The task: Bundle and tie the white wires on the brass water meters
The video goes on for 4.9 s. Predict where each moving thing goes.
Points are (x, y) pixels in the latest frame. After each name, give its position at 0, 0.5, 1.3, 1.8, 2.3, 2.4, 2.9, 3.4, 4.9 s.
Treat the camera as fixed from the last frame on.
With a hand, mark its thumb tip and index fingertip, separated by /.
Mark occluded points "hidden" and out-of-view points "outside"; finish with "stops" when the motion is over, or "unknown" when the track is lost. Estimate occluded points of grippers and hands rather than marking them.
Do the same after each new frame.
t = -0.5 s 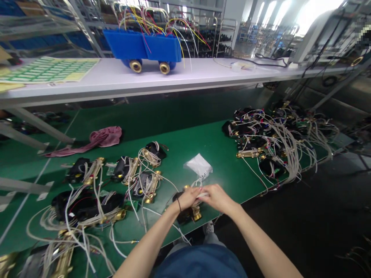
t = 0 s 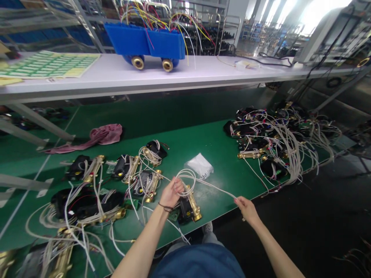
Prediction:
white meter wires: (187, 182) (199, 193) (199, 204) (195, 196) (195, 198) (196, 198) (196, 199) (194, 201) (195, 210)
white twist tie: hidden hidden hidden hidden (216, 181) (216, 199) (204, 202) (193, 192) (194, 193)
left hand: (178, 176)/(178, 184) (208, 192)/(203, 202) (198, 197)/(195, 207) (193, 194)/(193, 205) (187, 189)/(192, 194) (187, 189)/(191, 188) (187, 192)/(188, 187) (192, 194)/(194, 193) (197, 196)/(196, 196)
right hand: (233, 200)/(234, 206) (204, 204)/(205, 193) (206, 201)/(199, 195) (206, 175)/(207, 175) (225, 188)/(228, 193) (225, 200)/(230, 205) (211, 206)/(216, 211) (202, 196)/(205, 200) (197, 195)/(195, 195)

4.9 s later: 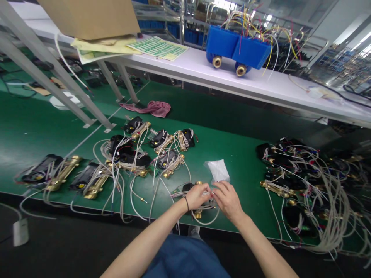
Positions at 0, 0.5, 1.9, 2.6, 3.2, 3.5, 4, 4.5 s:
white meter wires: (206, 207) (205, 210) (206, 212) stops
white twist tie: (211, 192) (213, 195) (214, 199) (213, 200) stops
left hand: (212, 196)/(211, 196) (212, 200)/(210, 199) (212, 210)/(212, 207) (211, 208)/(210, 206) (210, 207)/(208, 204) (209, 209)/(210, 207) (211, 210)/(209, 207) (211, 206)/(210, 204)
right hand: (214, 195)/(211, 194) (224, 200)/(216, 190) (216, 198)/(218, 208) (216, 203)/(214, 203) (214, 206)/(213, 208) (213, 199)/(215, 212) (216, 206)/(214, 206) (212, 201)/(211, 208)

